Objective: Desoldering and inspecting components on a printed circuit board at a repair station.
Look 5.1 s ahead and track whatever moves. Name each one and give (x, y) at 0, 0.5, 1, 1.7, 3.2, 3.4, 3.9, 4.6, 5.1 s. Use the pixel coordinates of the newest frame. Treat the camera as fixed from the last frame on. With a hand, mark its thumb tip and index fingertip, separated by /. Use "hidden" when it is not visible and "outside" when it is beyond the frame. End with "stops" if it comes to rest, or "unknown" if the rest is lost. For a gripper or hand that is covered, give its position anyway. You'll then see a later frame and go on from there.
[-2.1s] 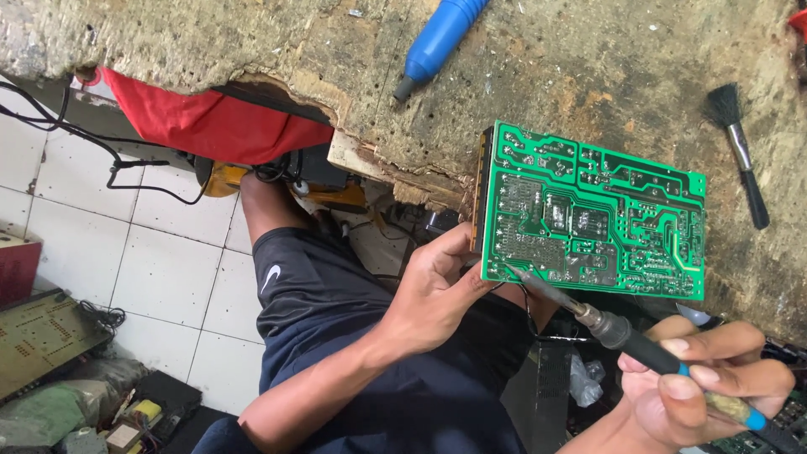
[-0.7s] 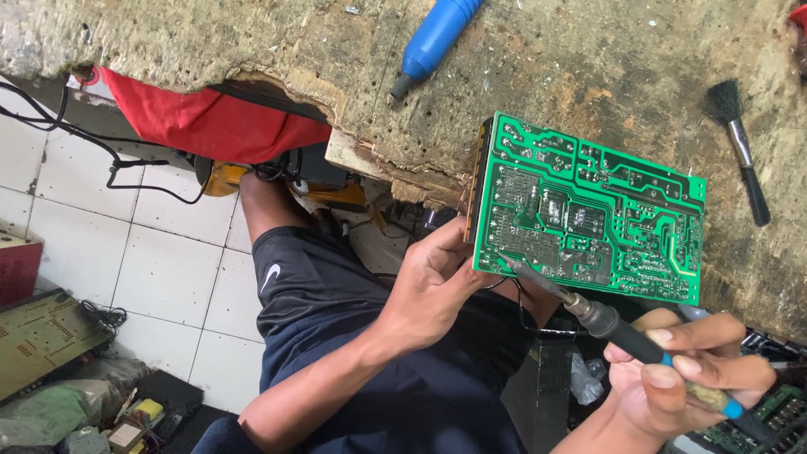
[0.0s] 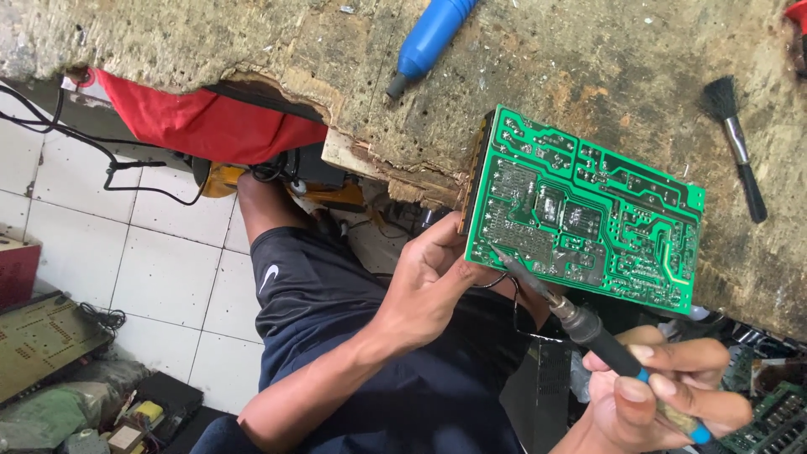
soldering iron: (608, 348) (612, 351) (604, 353) (612, 355) (612, 344) (611, 344) (634, 353) (615, 356) (620, 362)
left hand: (486, 257)/(502, 239) (490, 254)/(503, 240) (487, 257)/(501, 243) (484, 257)/(499, 244) (487, 258)/(500, 244) (489, 258)/(499, 247) (490, 258)/(502, 253) (496, 257)/(503, 250) (493, 266)/(500, 257)
right hand: (631, 377)/(668, 397) (636, 381)/(675, 398) (627, 383)/(663, 406) (632, 382)/(672, 407) (643, 374)/(679, 395) (643, 375)/(676, 395) (667, 384)/(705, 402) (647, 391)/(683, 412) (648, 391)/(693, 420)

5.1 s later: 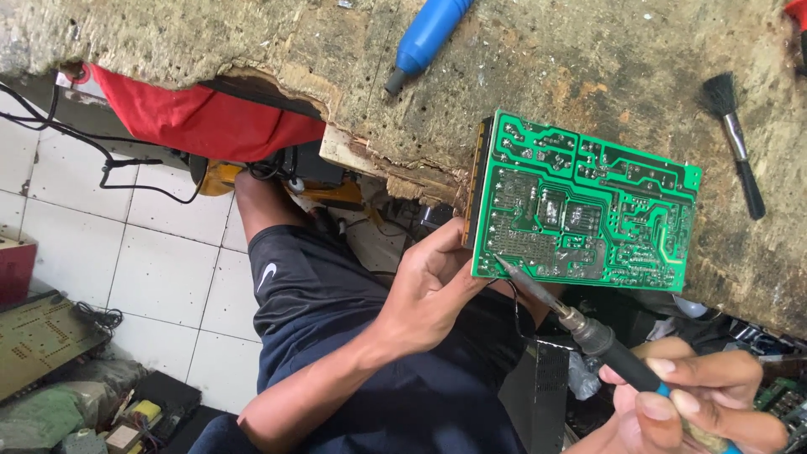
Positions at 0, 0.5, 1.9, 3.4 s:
soldering iron: (618, 358) (617, 360) (632, 362) (651, 317)
left hand: (491, 262)/(497, 254) (494, 263)/(499, 255) (489, 270)/(507, 254) (478, 280)/(515, 245)
right hand: (646, 387)/(690, 416) (648, 389)/(681, 416) (670, 392)/(706, 410) (699, 331)/(722, 329)

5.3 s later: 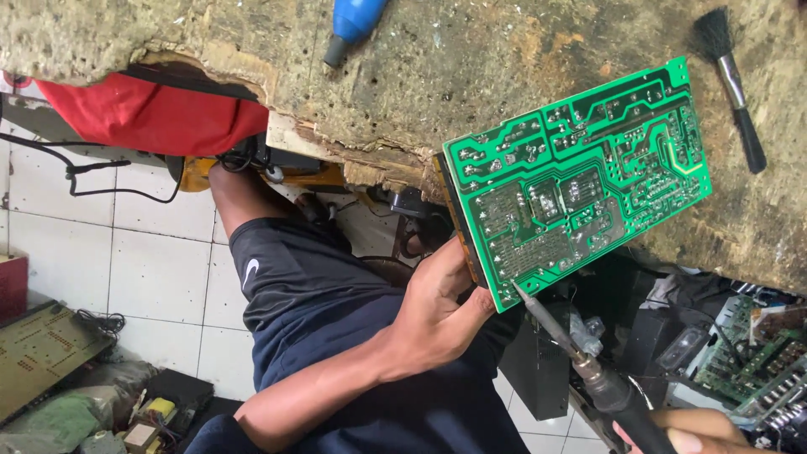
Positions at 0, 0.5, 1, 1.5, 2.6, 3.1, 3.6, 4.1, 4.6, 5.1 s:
green printed circuit board: (580, 184) (580, 184) (579, 185) (580, 178) (579, 190) (585, 188) (545, 192) (526, 186) (583, 200) (579, 194)
soldering iron: (630, 417) (631, 418) (631, 416) (634, 411) (639, 400) outside outside outside hidden hidden
left hand: (498, 285)/(513, 259) (493, 286)/(512, 263) (490, 293)/(511, 250) (492, 290)/(506, 259) (479, 290)/(507, 258) (493, 287)/(519, 254) (480, 287)/(486, 241) (449, 270)/(450, 215) (495, 294)/(506, 243) (479, 298)/(512, 259)
right hand: (669, 429)/(635, 431) (668, 426)/(619, 431) (673, 423)/(618, 433) (673, 420)/(625, 433) (675, 410)/(631, 426) unknown

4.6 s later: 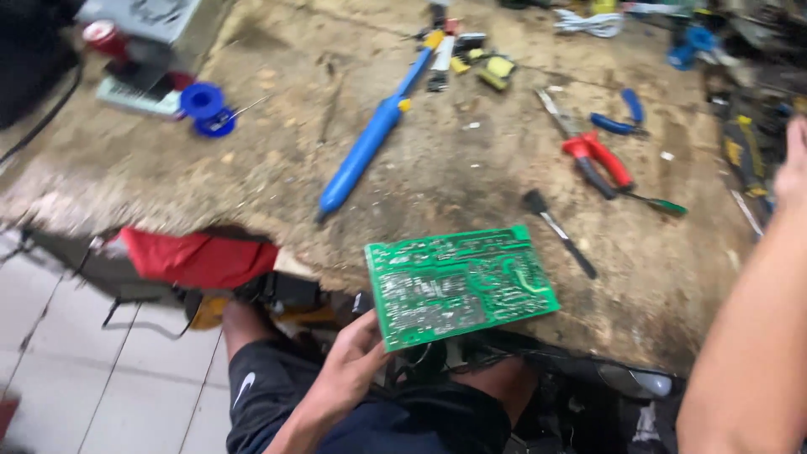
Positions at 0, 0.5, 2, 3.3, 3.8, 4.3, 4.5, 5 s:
green printed circuit board: (462, 286) (459, 280) (492, 220) stops
soldering iron: hidden hidden hidden hidden hidden hidden (541, 292) (489, 282)
blue desoldering pump: (382, 126) (382, 126) (355, 94) (400, 249) (111, 291) (133, 235) (213, 175) (288, 160)
left hand: (397, 337)/(413, 314) (382, 333)/(408, 316) (308, 158)/(281, 141) (348, 312)/(337, 274) (72, 335)/(155, 292) (45, 307)/(175, 241) (120, 235)/(252, 199) (198, 203)/(290, 169)
right hand: (793, 136)/(796, 115) (445, 347)/(413, 223) (539, 317)/(584, 249) (705, 276)/(701, 239) unknown

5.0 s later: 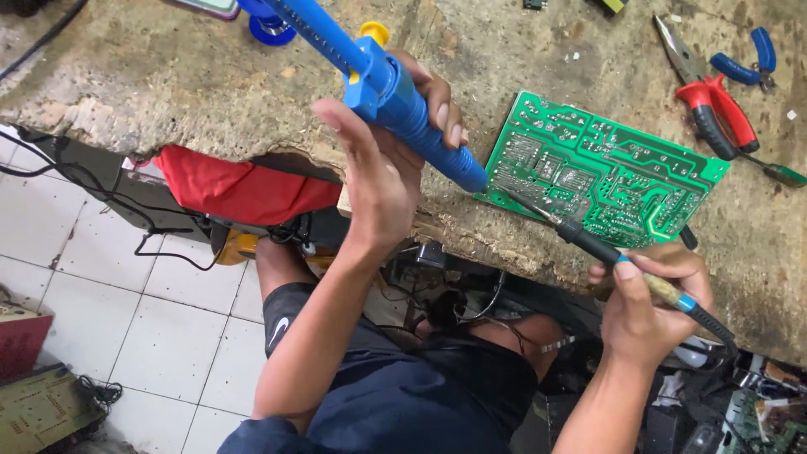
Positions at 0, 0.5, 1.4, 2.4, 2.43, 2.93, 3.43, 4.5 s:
soldering iron: (599, 247) (597, 247) (597, 243) (597, 242) (597, 242) (597, 241) (597, 242) outside
blue desoldering pump: (376, 82) (380, 84) (386, 82) (365, 100) (366, 101) (389, 119) (400, 129) (382, 95)
left hand: (319, 117)/(423, 84) (316, 121)/(420, 90) (338, 111)/(415, 60) (320, 158)/(392, 40) (322, 162)/(394, 45) (366, 178)/(422, 67) (397, 173)/(436, 80) outside
right hand: (628, 263)/(642, 273) (623, 261)/(642, 272) (625, 253)/(643, 264) (624, 253)/(641, 263) (625, 253)/(642, 264) (627, 253)/(644, 263) (627, 252)/(645, 262) outside

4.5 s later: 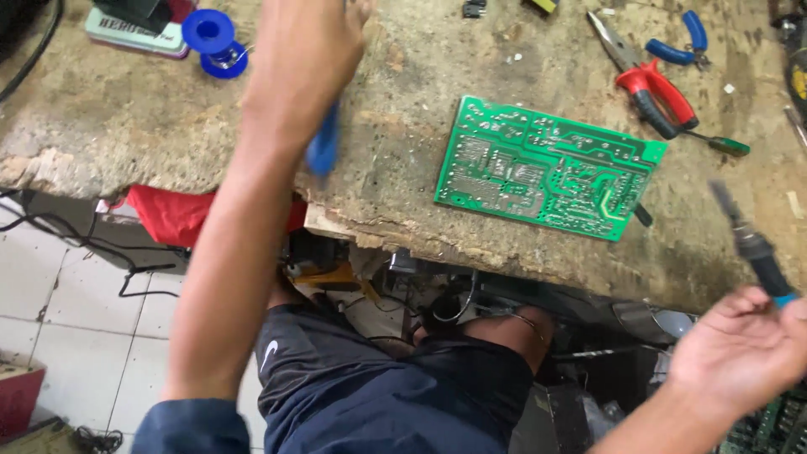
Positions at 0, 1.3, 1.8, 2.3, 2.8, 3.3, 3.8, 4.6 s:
green printed circuit board: (547, 169) (547, 169) (528, 141) (548, 116) (558, 104) (551, 118) (545, 141) (543, 177)
blue desoldering pump: (330, 107) (318, 62) stops
left hand: (353, 9)/(348, 3) (354, 303)/(348, 288) (366, 288)/(363, 273) (430, 231)/(434, 201) (536, 144)/(534, 132) (513, 165)/(516, 156) (494, 190)/(511, 172) (494, 212)/(511, 206)

